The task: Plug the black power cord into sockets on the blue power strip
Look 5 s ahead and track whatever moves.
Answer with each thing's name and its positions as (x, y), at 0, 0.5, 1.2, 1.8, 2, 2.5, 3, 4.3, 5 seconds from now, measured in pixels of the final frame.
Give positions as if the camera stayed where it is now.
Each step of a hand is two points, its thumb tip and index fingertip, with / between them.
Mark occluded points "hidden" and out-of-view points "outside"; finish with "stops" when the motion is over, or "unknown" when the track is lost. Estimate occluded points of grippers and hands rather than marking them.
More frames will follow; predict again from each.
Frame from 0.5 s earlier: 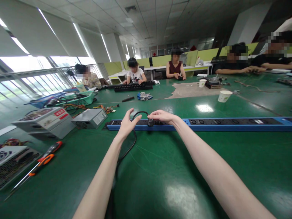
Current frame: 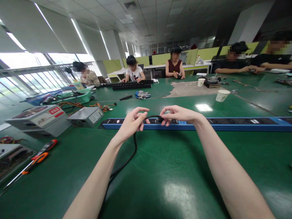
black power cord: (129, 160) (145, 151) (157, 154) (157, 156) (158, 156) (160, 154) (163, 156) (184, 166) (185, 165)
left hand: (149, 114)/(150, 112) (169, 129)/(168, 126) (153, 130)/(155, 120) (152, 132)/(155, 121) (153, 132)/(155, 120) (154, 132)/(154, 120) (154, 133)/(155, 121) (171, 143)/(176, 135) (187, 133)/(192, 121)
right hand: (161, 117)/(161, 118) (160, 108)/(161, 111) (160, 117)/(161, 115) (157, 120)/(157, 116) (159, 119)/(159, 115) (184, 112)/(185, 110) (181, 119)/(182, 118) (208, 119)/(208, 117) (208, 119)/(209, 118)

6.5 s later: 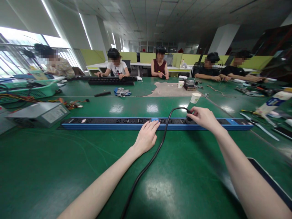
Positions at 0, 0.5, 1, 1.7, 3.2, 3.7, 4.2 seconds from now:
black power cord: (155, 156) (151, 156) (155, 156) (154, 155) (171, 157) (182, 151) (183, 152)
right hand: (188, 115)/(191, 114) (190, 114)/(195, 116) (191, 114)/(196, 113) (188, 114)/(193, 118) (217, 111)/(216, 115) (211, 122)/(209, 117) (210, 122)/(208, 118)

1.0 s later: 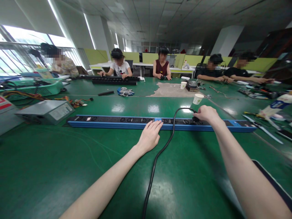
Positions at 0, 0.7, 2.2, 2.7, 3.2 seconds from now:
black power cord: (157, 156) (157, 154) (174, 157) (184, 152) (185, 152)
right hand: (194, 114)/(199, 114) (191, 115)/(196, 119) (220, 112)/(219, 116) (214, 123)/(212, 118) (213, 123)/(211, 120)

